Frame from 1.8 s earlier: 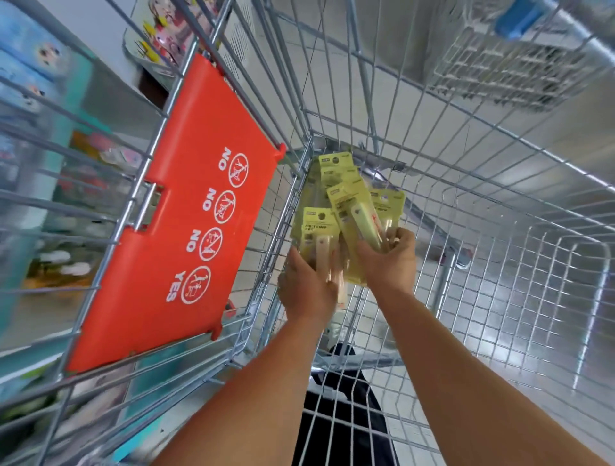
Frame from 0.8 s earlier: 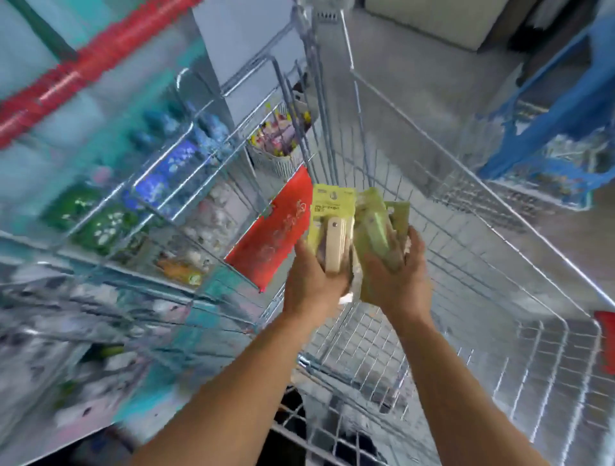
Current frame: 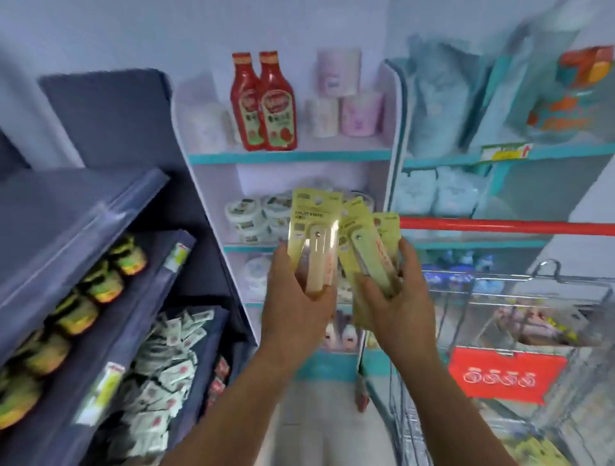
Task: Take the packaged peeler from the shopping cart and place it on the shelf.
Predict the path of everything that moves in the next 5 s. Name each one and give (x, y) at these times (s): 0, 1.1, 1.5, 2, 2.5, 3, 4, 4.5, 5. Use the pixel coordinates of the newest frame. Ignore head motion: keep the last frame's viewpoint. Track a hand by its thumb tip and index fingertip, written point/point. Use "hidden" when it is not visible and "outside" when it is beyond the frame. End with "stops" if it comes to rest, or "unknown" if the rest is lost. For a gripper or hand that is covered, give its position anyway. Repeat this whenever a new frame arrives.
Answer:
packaged beige peeler: (314, 242) outside outside outside outside stops
packaged green peeler: (367, 258) outside outside stops
packaged beige peeler: (387, 233) outside outside outside stops
left hand: (335, 284)/(315, 247) outside outside outside (142, 348)/(129, 310) (325, 435)/(326, 392) (532, 462)/(540, 430) (505, 445)/(511, 430) (500, 450)/(506, 437)
right hand: (359, 275)/(396, 235) outside outside outside (134, 323)/(160, 295) (350, 428)/(366, 402) outside outside (517, 465)/outside

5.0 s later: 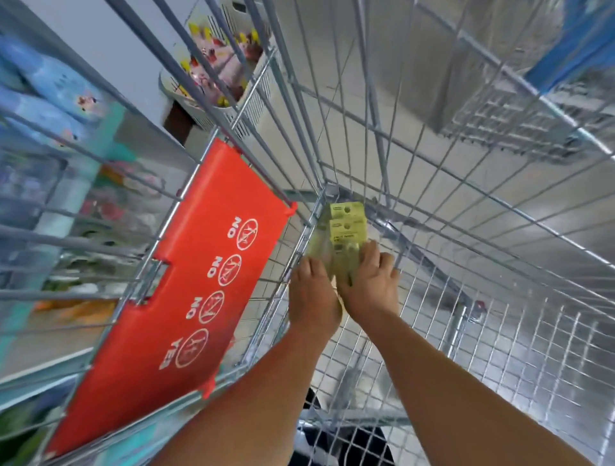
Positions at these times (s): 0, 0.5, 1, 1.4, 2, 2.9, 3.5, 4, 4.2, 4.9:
packaged beige peeler: (321, 248) (335, 249) (334, 253) (324, 257) hidden hidden hidden hidden hidden hidden
packaged beige peeler: (347, 211) (366, 208) (372, 223) (332, 223) hidden hidden hidden hidden hidden hidden
packaged green peeler: (348, 250) (367, 249) (376, 261) (379, 269) hidden hidden hidden hidden hidden hidden
left hand: (323, 282)/(314, 255) (325, 270)/(317, 252) (343, 287)/(312, 249) (336, 309)/(305, 255) unknown
right hand: (343, 274)/(365, 249) (360, 278)/(377, 266) (364, 286)/(387, 252) (376, 305)/(396, 255) unknown

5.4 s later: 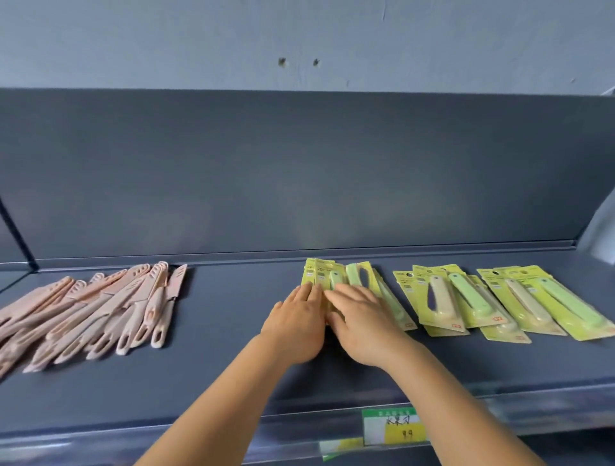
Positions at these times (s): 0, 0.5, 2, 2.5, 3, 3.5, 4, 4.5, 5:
packaged green peeler: (311, 273) (290, 287) (267, 285) stops
packaged green peeler: (332, 279) (329, 295) (301, 283) stops
packaged green peeler: (359, 277) (359, 277) (366, 283) (358, 286) (396, 294) (373, 288) (343, 273) (337, 275) (333, 269)
packaged green peeler: (392, 303) (392, 303) hidden (386, 290) (420, 285) (414, 282) (377, 282) (365, 279) (367, 277)
left hand: (323, 308)/(321, 280) (296, 316)/(295, 293) (363, 304)/(369, 270) (391, 314)/(366, 295) (372, 322)/(387, 287) (385, 300)/(395, 281) (357, 296)/(361, 277) (336, 294)/(346, 279) (362, 289)/(366, 270)
right hand: (326, 307)/(320, 281) (338, 313)/(328, 299) (385, 291)/(377, 260) (389, 296)/(382, 278) (437, 302)/(426, 290) (434, 298)/(421, 281) (401, 295)/(384, 290) (381, 288)/(368, 284) (387, 279)/(373, 260)

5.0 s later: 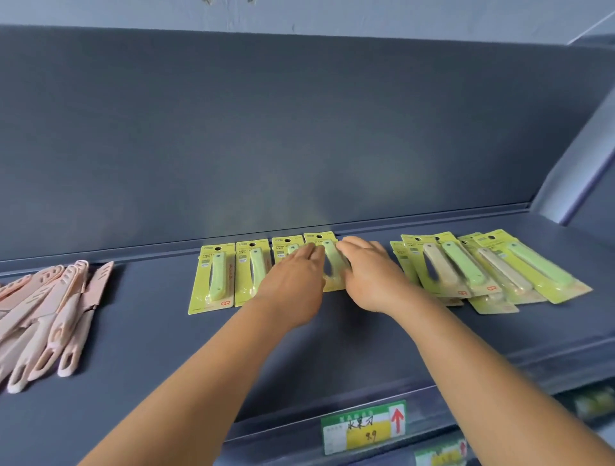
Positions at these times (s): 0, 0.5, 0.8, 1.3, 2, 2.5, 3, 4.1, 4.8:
packaged green peeler: (289, 254) (292, 266) stops
packaged beige peeler: (435, 266) (425, 247) (427, 243) (398, 250) stops
packaged beige peeler: (405, 261) (414, 254) (416, 256) (372, 252) (367, 256) stops
packaged green peeler: (465, 263) (465, 263) (465, 263) (465, 263) (448, 256) (449, 243) (439, 242) (433, 246) (433, 246)
packaged beige peeler: (491, 301) (491, 301) (491, 301) (491, 301) (491, 301) (494, 277) (479, 256) (470, 236) (469, 239)
packaged beige peeler: (503, 269) (503, 269) (503, 269) (503, 269) (503, 269) (503, 269) (503, 269) hidden (506, 244)
packaged green peeler: (536, 266) (536, 266) (536, 266) (536, 266) (536, 266) (536, 266) (536, 266) (536, 266) (545, 227)
left hand: (321, 275)/(324, 253) (431, 288)/(424, 271) (436, 283)/(418, 254) (375, 272)/(381, 255) (454, 270)/(442, 242) (471, 267)/(448, 243) (458, 264)/(444, 247) (490, 253)/(477, 226) (524, 264)/(505, 240)
right hand: (348, 262)/(333, 241) (433, 266)/(416, 254) (438, 259)/(418, 240) (413, 263)/(398, 258) (443, 256)/(427, 230) (488, 267)/(473, 262) (478, 263)/(456, 239) (486, 238)/(472, 225) (541, 250)/(515, 242)

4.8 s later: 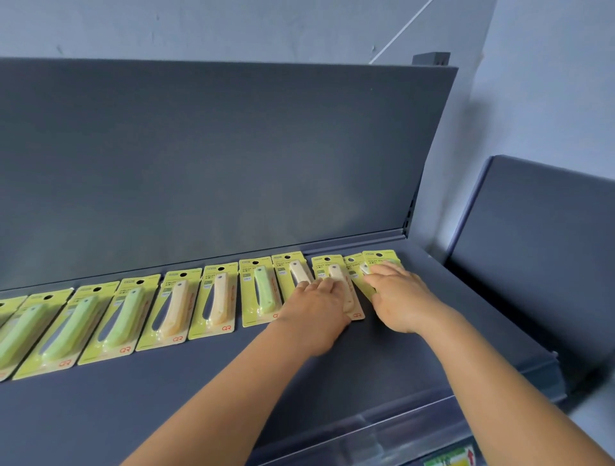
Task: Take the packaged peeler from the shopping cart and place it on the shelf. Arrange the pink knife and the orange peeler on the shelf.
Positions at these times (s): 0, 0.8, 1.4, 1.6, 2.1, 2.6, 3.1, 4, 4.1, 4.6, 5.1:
packaged beige peeler: (337, 285) (330, 268) (330, 266) (326, 262) (327, 265) (331, 270) (331, 270) (331, 270) hidden hidden hidden
packaged beige peeler: (359, 272) (367, 264) (372, 262) (369, 266) (363, 260) (368, 257) (372, 258) (244, 317) hidden hidden hidden
packaged green peeler: (384, 263) (390, 262) (397, 262) (399, 253) (399, 253) (396, 257) (398, 256) hidden hidden hidden hidden
left hand: (348, 310)/(341, 280) (391, 305)/(384, 276) (383, 291)/(380, 272) (364, 289)/(354, 260) (349, 298)/(346, 274) (389, 292)/(379, 271) (374, 290)/(379, 267) outside outside outside outside
right hand: (379, 290)/(361, 279) (391, 271)/(386, 256) (417, 278)/(395, 256) (384, 276)/(366, 261) (373, 281)/(360, 272) (419, 284)/(394, 260) (419, 282)/(394, 263) outside outside outside outside

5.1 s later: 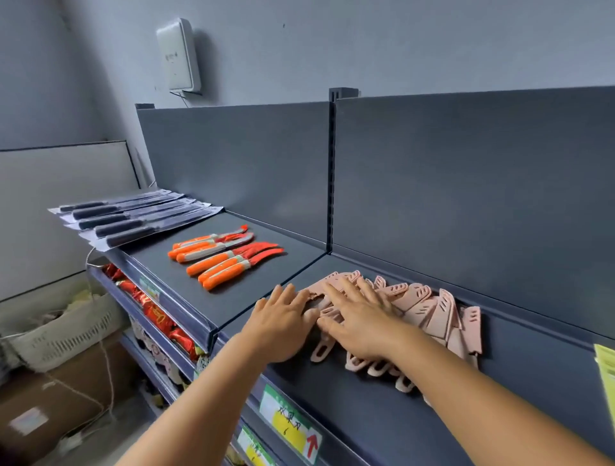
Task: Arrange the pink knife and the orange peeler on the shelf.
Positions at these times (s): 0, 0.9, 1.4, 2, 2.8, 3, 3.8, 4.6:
pink knife: hidden (341, 283) (326, 279) (322, 278) (317, 275) (317, 274) (320, 271) (320, 269)
pink knife: hidden (349, 299) (343, 291) (347, 284) (343, 284) (341, 280) (329, 275) (328, 270)
pink knife: hidden hidden (357, 280) (357, 280) (357, 280) (357, 280) (352, 289) (332, 283)
pile of pink knives: (399, 322) (448, 344) (434, 345) stops
left hand: (317, 306)/(310, 285) (344, 325)/(361, 302) (312, 302)/(314, 295) (312, 294)/(317, 295) (316, 297)/(318, 303) (316, 296)/(319, 300) (323, 305)/(333, 305) (329, 308)/(351, 286)
right hand: (318, 315)/(322, 278) (349, 304)/(353, 292) (333, 310)/(340, 296) (336, 300)/(348, 294) (338, 300)/(345, 299) (343, 296)/(349, 297) (347, 308)/(358, 298) (356, 312)/(368, 304)

